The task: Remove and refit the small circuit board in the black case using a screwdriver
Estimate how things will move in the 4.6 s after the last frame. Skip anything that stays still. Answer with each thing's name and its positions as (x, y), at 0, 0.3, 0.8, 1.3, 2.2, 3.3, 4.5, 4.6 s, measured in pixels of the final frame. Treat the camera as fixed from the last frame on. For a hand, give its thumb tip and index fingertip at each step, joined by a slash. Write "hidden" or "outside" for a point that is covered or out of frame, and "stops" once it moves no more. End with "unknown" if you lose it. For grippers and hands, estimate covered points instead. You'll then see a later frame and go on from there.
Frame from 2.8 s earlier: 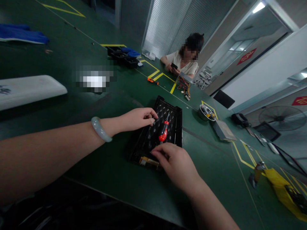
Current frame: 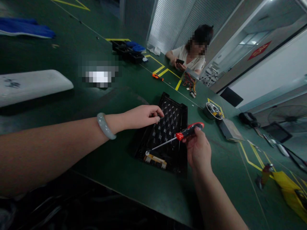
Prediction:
red and black screwdriver: (186, 133) (186, 133) (194, 137) (195, 146) (193, 137) (197, 146) (192, 140) (193, 143)
left hand: (160, 120)/(163, 118) (159, 120)/(162, 118) (160, 123)/(162, 121) (152, 147)/(146, 150) (152, 146)/(147, 151) stops
right hand: (197, 126)/(192, 129) (198, 126)/(193, 127) (193, 136)/(203, 125) (182, 150)/(196, 128) (175, 145)/(185, 124) (179, 153)/(190, 138) (180, 152)/(191, 119) (177, 155)/(186, 123)

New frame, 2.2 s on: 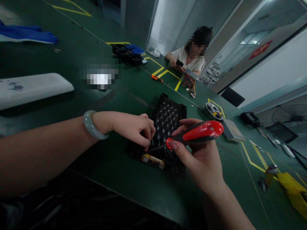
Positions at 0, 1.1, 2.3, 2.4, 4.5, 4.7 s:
red and black screwdriver: (187, 136) (191, 144) (186, 138) (187, 141) (206, 127) (202, 128)
right hand: (170, 144)/(180, 123) (174, 151)/(184, 137) (174, 151)/(185, 118) (171, 154)/(181, 122) (194, 129)/(200, 126) unknown

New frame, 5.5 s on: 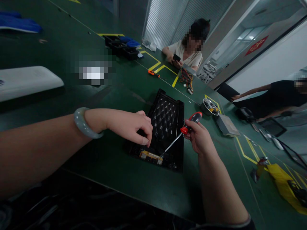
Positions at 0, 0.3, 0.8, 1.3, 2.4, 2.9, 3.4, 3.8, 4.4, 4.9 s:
red and black screwdriver: (187, 127) (188, 126) (190, 125) (195, 125) (201, 134) (205, 138) (204, 138) (201, 133) (213, 128) (205, 124)
left hand: (148, 144)/(148, 148) (148, 143)/(148, 148) (152, 155)/(160, 160) (154, 155)/(163, 161) (155, 158)/(162, 160) (154, 157)/(161, 160) (155, 158)/(163, 160) (155, 157)/(163, 161) (155, 157)/(163, 160) (159, 125)/(161, 126)
right hand: (185, 120)/(189, 124) (186, 120)/(189, 124) (187, 119)/(189, 122) (189, 121)/(192, 120) (186, 148)/(189, 130) (190, 152)/(190, 125) (185, 153)/(187, 137) (186, 147)/(186, 135) (197, 142)/(202, 128) (189, 133)/(196, 123)

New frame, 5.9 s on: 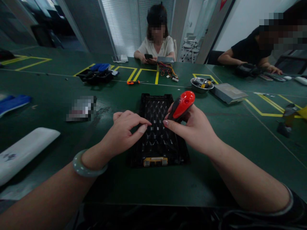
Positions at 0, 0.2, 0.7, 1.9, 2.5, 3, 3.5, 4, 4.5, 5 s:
red and black screwdriver: (177, 111) (186, 106) (185, 110) (181, 115) (184, 111) (199, 114) (209, 120) (206, 124) (210, 126) (211, 127)
left hand: (145, 127)/(148, 126) (146, 129)/(149, 127) (147, 131)/(151, 130) (148, 133)/(153, 132) (154, 150)/(162, 149) (152, 136)/(156, 137) (163, 124)/(164, 125) (160, 145)/(162, 146) (161, 156)/(167, 160) (162, 158)/(168, 162)
right hand: (166, 122)/(169, 111) (173, 119)/(178, 108) (178, 114)/(180, 109) (177, 116)/(179, 114) (179, 114)/(181, 111) (195, 115)/(196, 110) (205, 123)/(208, 115) (203, 130)/(206, 121) (205, 135)/(208, 125) (204, 132)/(209, 126)

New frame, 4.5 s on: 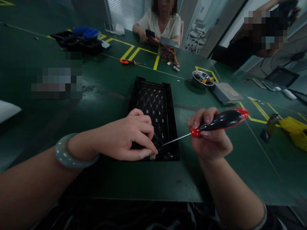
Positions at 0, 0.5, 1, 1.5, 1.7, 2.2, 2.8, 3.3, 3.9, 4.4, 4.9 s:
red and black screwdriver: (211, 125) (212, 127) (212, 128) (213, 127) (214, 127) (216, 131) (228, 133) (222, 126) (211, 121) (209, 120) (207, 120)
left hand: (150, 151)/(156, 156) (150, 153)/(157, 158) (150, 154)/(157, 159) (150, 151)/(155, 156) (154, 148)/(154, 145) (156, 153)/(159, 150) (157, 149)/(160, 149) (156, 139)/(158, 138) (156, 149)/(163, 141) (159, 153)/(160, 147) (157, 152)/(161, 152)
right hand: (203, 135)/(209, 125) (203, 132)/(209, 125) (203, 134)/(210, 127) (204, 130)/(208, 126) (205, 131)/(210, 126) (207, 138)/(212, 130) (216, 141)/(219, 131) (210, 131)/(216, 126) (201, 127)/(206, 119) (204, 123)/(207, 117) (201, 124)/(204, 117)

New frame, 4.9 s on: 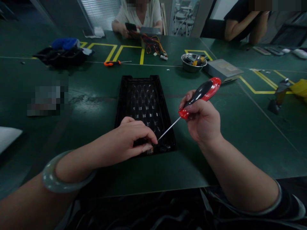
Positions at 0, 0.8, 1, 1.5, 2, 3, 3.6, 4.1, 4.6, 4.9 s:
red and black screwdriver: (193, 102) (188, 105) (188, 105) (193, 103) (196, 102) (196, 104) (201, 105) (196, 102) (201, 105) (205, 106)
right hand: (188, 108)/(190, 100) (183, 109)/(185, 102) (183, 109)/(184, 103) (186, 107)/(188, 101) (189, 108)/(191, 101) (163, 142)/(171, 117) (173, 126)/(178, 72) (162, 143)/(174, 123) unknown

